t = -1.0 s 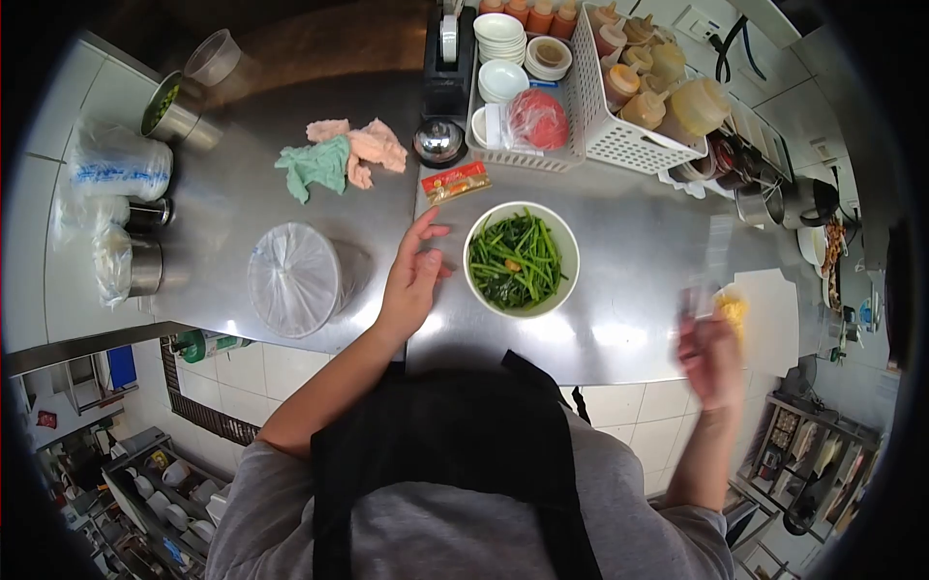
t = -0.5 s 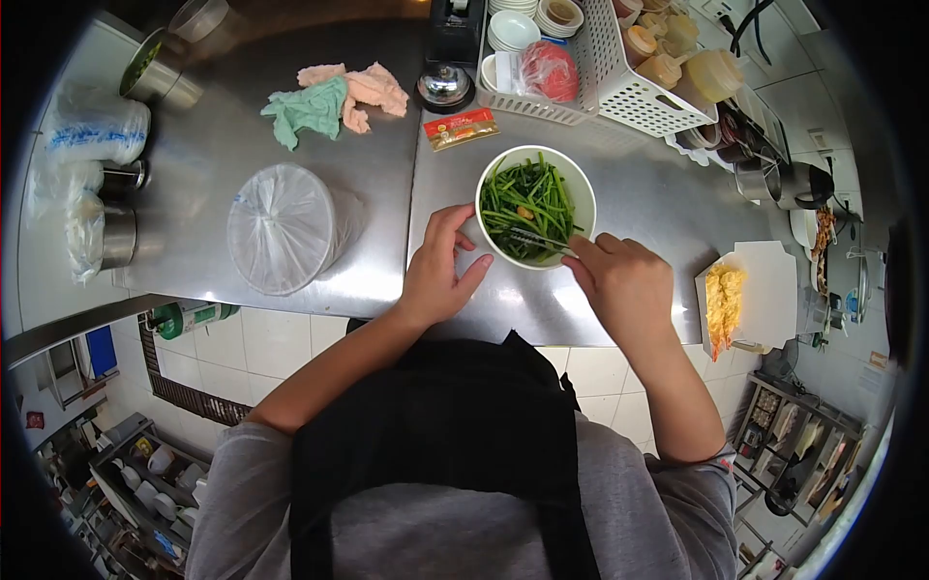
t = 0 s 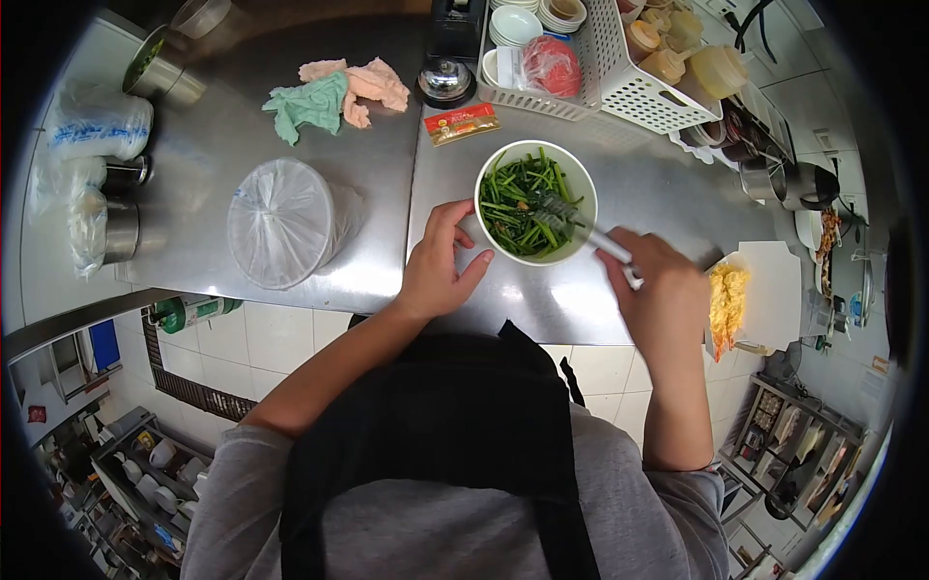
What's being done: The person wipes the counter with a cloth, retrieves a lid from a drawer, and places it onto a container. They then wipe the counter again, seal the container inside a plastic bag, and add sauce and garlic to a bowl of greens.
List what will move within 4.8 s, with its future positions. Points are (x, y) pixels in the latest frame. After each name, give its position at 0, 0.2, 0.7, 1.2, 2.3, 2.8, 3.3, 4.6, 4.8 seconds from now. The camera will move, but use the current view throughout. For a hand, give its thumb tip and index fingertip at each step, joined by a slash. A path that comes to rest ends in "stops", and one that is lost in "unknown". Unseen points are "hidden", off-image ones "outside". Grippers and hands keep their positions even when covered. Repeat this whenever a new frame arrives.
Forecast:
metal tongs: (584, 229) (552, 244) (533, 222) (583, 238) (561, 222) (581, 225) (580, 226) (579, 249) (575, 248)
large garlic clove: (521, 206) (521, 206) (521, 206) (543, 218) (526, 206) (549, 204) stops
right hand: (603, 253)/(616, 234) (567, 266)/(580, 252) (554, 244)/(570, 233) (606, 256)/(619, 243) (577, 235)/(594, 232) (595, 239)/(609, 230) (596, 243)/(613, 231) (603, 261)/(619, 262) (593, 257)/(609, 259)

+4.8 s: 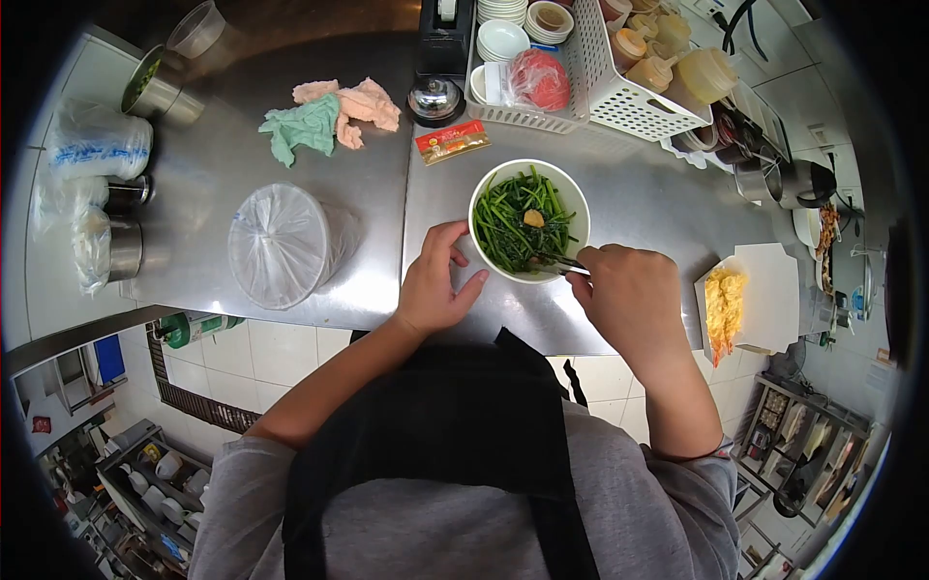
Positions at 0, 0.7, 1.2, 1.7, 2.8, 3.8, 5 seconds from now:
metal tongs: (563, 264) (574, 247) (595, 220) (548, 228) hidden hidden hidden
clear plastic lid: hidden hidden hidden hidden hidden (587, 355) (623, 358)
small garlic clove: (536, 262) (524, 240) stops
left hand: (481, 272)/(466, 220) (482, 271)/(468, 220) (483, 271)/(469, 220) (480, 272)/(468, 215) (481, 272)/(465, 219) (470, 244)/(472, 219) (468, 248)/(463, 213)
right hand: (581, 272)/(597, 274) (597, 261)/(612, 254) (603, 232)/(619, 233) (569, 244)/(588, 241) (585, 389)/(578, 395) (582, 364)/(574, 363) (631, 363)/(626, 367)

